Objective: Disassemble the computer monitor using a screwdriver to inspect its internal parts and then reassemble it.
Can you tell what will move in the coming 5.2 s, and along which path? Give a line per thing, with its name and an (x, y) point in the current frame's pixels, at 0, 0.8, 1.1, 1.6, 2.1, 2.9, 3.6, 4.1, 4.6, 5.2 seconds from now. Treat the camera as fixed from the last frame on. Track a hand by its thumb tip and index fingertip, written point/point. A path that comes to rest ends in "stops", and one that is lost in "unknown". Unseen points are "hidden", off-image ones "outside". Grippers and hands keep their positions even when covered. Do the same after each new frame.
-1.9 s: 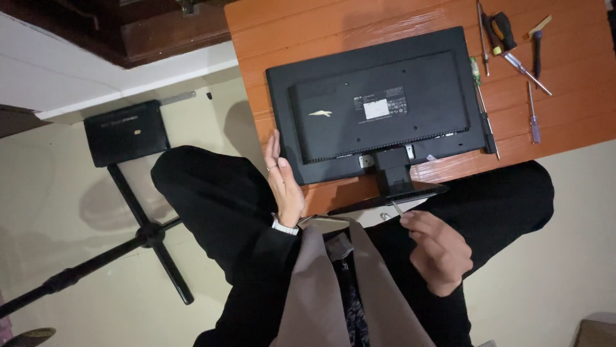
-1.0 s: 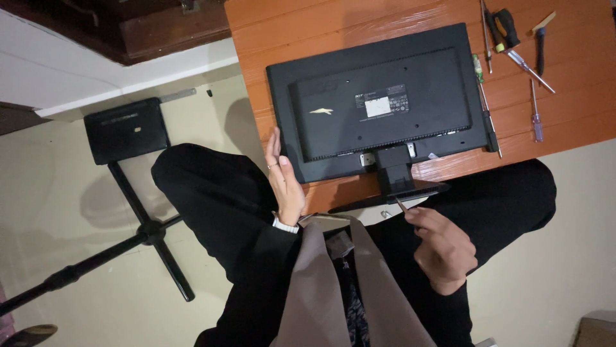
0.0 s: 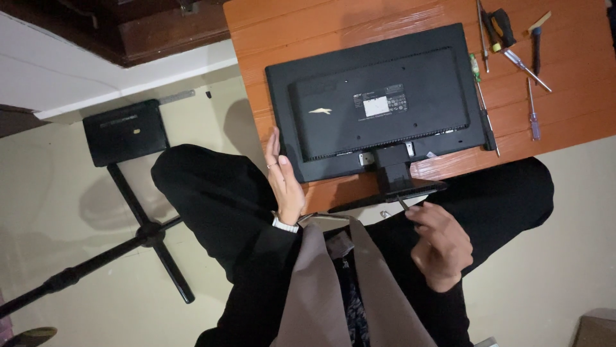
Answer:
slim metal hand tool: (404, 206) (408, 206) (406, 205) (425, 205) (417, 203) (415, 203) (417, 202) (423, 207) (421, 201) (425, 202)
right hand: (427, 224)/(422, 232) (427, 233)/(426, 231) (422, 225)/(425, 230) (433, 253)/(457, 233) (432, 224)/(434, 227) (419, 236)/(428, 222) (431, 215)/(427, 223) (423, 253)/(437, 231) (428, 237)/(436, 225) (444, 223)/(441, 229)

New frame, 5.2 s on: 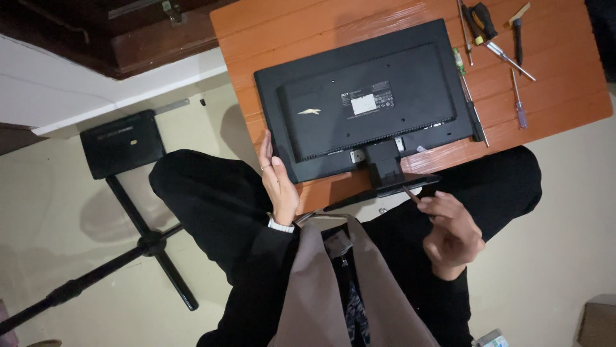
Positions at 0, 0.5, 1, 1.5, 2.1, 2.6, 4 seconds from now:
slim metal hand tool: (413, 196) (411, 200) (409, 194) (412, 198) (405, 198) (407, 197) (429, 194)
left hand: (272, 157)/(264, 135) (271, 158)/(264, 136) (271, 159)/(264, 136) (271, 158)/(264, 136) (273, 159)/(266, 137) (272, 160)/(265, 137) (284, 156)/(278, 134)
right hand: (432, 216)/(430, 222) (419, 237)/(427, 221) (433, 206)/(428, 222) (429, 214)/(426, 226) (425, 210)/(416, 222) (417, 212)/(417, 220) (452, 199)/(434, 208)

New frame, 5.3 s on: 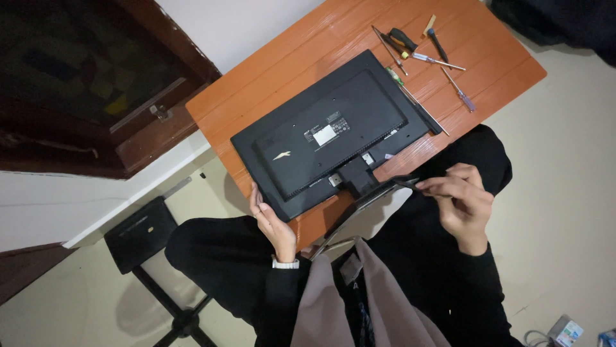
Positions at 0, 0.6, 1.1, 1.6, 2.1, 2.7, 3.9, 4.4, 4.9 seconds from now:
slim metal hand tool: (412, 187) (414, 187) (428, 190) (416, 193) (410, 191) (408, 194) (398, 191) stops
right hand: (428, 181)/(428, 194) (432, 179)/(429, 197) (437, 181)/(444, 194) (432, 187)/(431, 201) (433, 185)/(424, 205) (429, 190)/(428, 206) (426, 191)/(417, 207) (428, 191)/(418, 207) (425, 195)/(415, 209)

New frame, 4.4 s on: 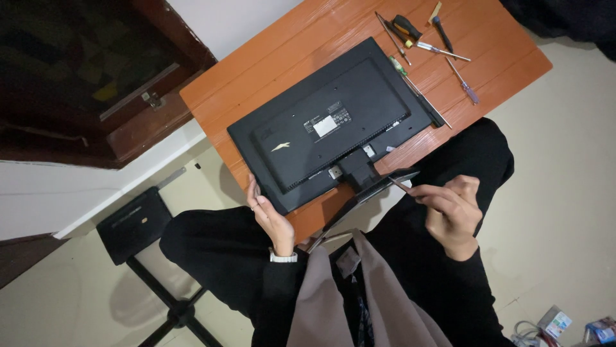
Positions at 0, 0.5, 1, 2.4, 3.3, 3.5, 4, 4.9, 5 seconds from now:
slim metal hand tool: (401, 186) (401, 186) (405, 186) (396, 187) (395, 188) (396, 190) (392, 189) stops
right hand: (432, 185)/(421, 202) (429, 190)/(418, 204) (434, 190)/(419, 204) (427, 187)/(412, 203) (423, 187)/(410, 202) (421, 188)/(407, 203) (423, 190)/(409, 206) (414, 192)/(408, 203) (416, 193)/(408, 205)

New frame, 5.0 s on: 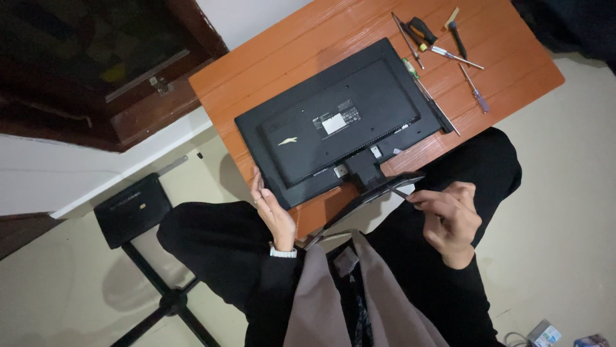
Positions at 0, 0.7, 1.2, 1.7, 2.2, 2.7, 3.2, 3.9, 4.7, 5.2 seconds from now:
slim metal hand tool: (401, 194) (399, 193) (396, 192) (395, 196) (392, 194) (394, 196) (391, 196) stops
right hand: (428, 197)/(419, 208) (425, 192)/(411, 202) (423, 197)/(413, 206) (420, 198)/(404, 207) (420, 197)/(407, 212) (420, 199)/(406, 211) (413, 199)/(398, 212) (416, 198)/(403, 211) stops

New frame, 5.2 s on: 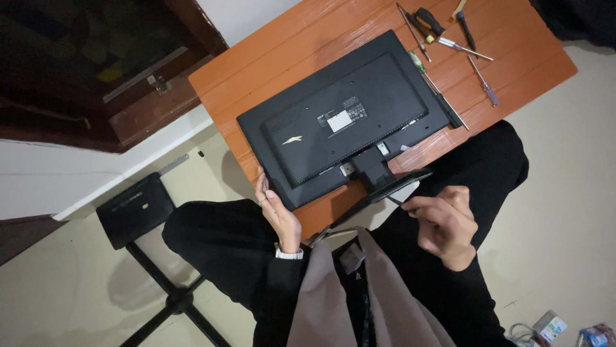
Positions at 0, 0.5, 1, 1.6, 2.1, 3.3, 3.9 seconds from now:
right hand: (421, 205)/(413, 214) (419, 198)/(413, 214) (420, 210)/(408, 217) (417, 216)/(407, 217) (421, 208)/(405, 221) stops

